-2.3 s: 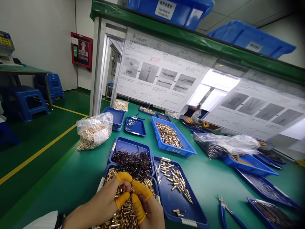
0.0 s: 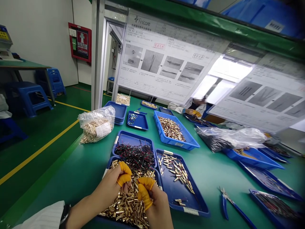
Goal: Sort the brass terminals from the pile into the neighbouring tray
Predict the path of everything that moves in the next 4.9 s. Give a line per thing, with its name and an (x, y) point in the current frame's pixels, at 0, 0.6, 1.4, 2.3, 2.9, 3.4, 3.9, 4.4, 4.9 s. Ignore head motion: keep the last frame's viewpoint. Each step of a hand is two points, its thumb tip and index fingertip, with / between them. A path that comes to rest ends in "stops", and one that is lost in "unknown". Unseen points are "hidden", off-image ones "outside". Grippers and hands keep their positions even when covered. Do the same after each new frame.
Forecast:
brass terminal sleeve: (129, 182) (132, 184) (131, 190) (161, 188) (161, 186) stops
small black part with red and black wires: (138, 183) (135, 186) (135, 190) hidden hidden hidden hidden hidden hidden
small black part with red and black wires: hidden hidden hidden hidden (132, 178) (134, 183) (134, 184) (138, 183) (135, 184)
left hand: (126, 177)/(130, 183) (127, 179)/(131, 186) (123, 188)/(129, 195) (124, 178)/(129, 172) (125, 181)/(133, 181) (133, 185)/(132, 179) (130, 182)/(131, 175) (126, 186)/(128, 186) (131, 181)/(132, 177)
right hand: (139, 184)/(134, 184) (135, 187)/(131, 191) (133, 191)/(136, 197) (164, 179)/(164, 173) (140, 187)/(135, 178) (135, 186)/(131, 190) (131, 189)/(135, 193) (136, 186)/(135, 195) (136, 188)/(132, 183)

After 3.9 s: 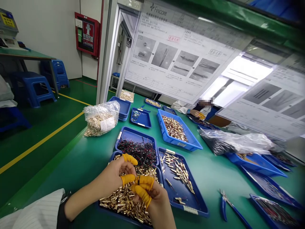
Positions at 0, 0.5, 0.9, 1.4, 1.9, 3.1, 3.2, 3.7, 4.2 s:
brass terminal sleeve: hidden (130, 177) (134, 175) (134, 177) (136, 186) (143, 181) (166, 173) hidden hidden
small black part with red and black wires: hidden hidden hidden hidden hidden hidden hidden (133, 162) (136, 177)
left hand: (133, 177)/(134, 170) (129, 180)/(130, 180) (134, 176)/(135, 172) (133, 178)/(136, 175) (134, 184)/(134, 187) (126, 180)/(133, 182) (122, 172)/(131, 171) (129, 164)/(131, 162) (134, 168)/(134, 167)
right hand: (135, 184)/(138, 187) (139, 181)/(137, 190) (139, 183)/(135, 178) (136, 184)/(132, 185) (140, 180)/(137, 185) (147, 182)/(146, 178) (164, 173)/(170, 171) (142, 179)/(144, 175) (138, 181)/(140, 182)

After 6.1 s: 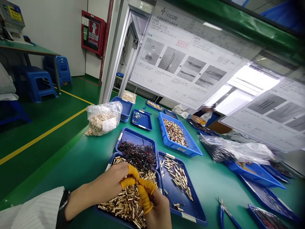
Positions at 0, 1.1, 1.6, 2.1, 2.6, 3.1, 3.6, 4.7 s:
brass terminal sleeve: (136, 181) (134, 181) (136, 190) (136, 188) (143, 186) hidden hidden hidden
left hand: (133, 178)/(137, 179) (132, 178)/(136, 182) (131, 188)/(136, 193) (127, 185)/(132, 191) (132, 180)/(135, 180) (115, 164)/(123, 166) (132, 180)/(135, 183) (133, 175)/(141, 172)
right hand: (138, 188)/(134, 182) (137, 187)/(133, 187) (141, 186)/(139, 188) (134, 189)/(138, 198) (152, 184)/(153, 183) (141, 184)/(139, 180) (139, 185)/(135, 180) (140, 184)/(138, 187)

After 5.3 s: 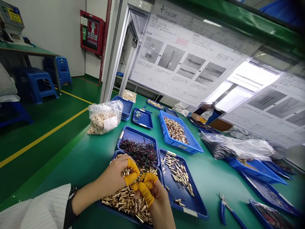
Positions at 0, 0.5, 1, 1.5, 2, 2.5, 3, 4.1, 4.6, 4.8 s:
brass terminal sleeve: hidden hidden (135, 172) (138, 176) (140, 182) (141, 187) (138, 186) (172, 185) stops
left hand: (135, 173)/(138, 175) (114, 176)/(126, 183) (133, 174)/(138, 175) (129, 171)/(135, 178) (132, 180)/(138, 182) (134, 181)/(135, 186) (136, 188)/(137, 193) (135, 176)/(139, 179) (130, 174)/(134, 179) (136, 177)/(139, 182)
right hand: (141, 182)/(139, 183) (143, 180)/(142, 180) (141, 181)/(136, 176) (141, 182)/(139, 176) (144, 183)/(140, 183) (143, 185)/(137, 182) (140, 185)/(137, 183) (136, 182)/(136, 183) (145, 180)/(143, 184) (140, 181)/(138, 186)

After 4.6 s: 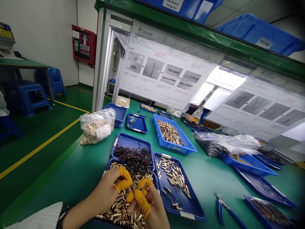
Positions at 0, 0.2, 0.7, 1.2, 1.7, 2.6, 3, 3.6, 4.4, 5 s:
brass terminal sleeve: hidden hidden hidden hidden (129, 185) (130, 186) (129, 191) (128, 196) (155, 179) (169, 185)
left hand: (123, 182)/(127, 187) (130, 185)/(133, 189) (130, 182)/(131, 182) (111, 181)/(118, 188) (123, 181)/(130, 185) (127, 183)/(127, 190) (127, 189)/(125, 196) (128, 193)/(126, 200) (117, 172)/(125, 166) (129, 181)/(131, 176)
right hand: (137, 187)/(136, 191) (132, 188)/(132, 194) (132, 188)/(133, 193) (129, 194)/(133, 191) (137, 190)/(134, 189) (133, 192)/(131, 188) (132, 193)/(133, 198) (127, 197)/(134, 197) (152, 180)/(153, 175) (130, 190)/(129, 185)

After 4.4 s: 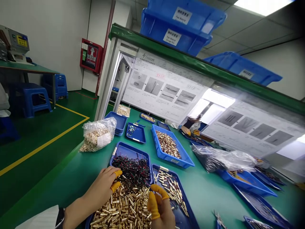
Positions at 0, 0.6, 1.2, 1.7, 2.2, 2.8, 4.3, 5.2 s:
brass terminal sleeve: (152, 191) (166, 199) stops
small black part with red and black wires: hidden (128, 192) (132, 199) (132, 198) (131, 199) (130, 200) (134, 200) hidden
left hand: (114, 182)/(123, 177) (127, 193)/(128, 187) (126, 192)/(127, 199) (104, 181)/(114, 186) (123, 196)/(125, 194) (124, 192)/(128, 195) (123, 193)/(127, 202) (124, 215)/(122, 228)
right hand: (149, 193)/(151, 188) (128, 202)/(126, 196) (131, 202)/(129, 203) (131, 201)/(127, 204) (130, 203)/(126, 201) (131, 204)/(126, 200) (134, 203)/(132, 200) unknown

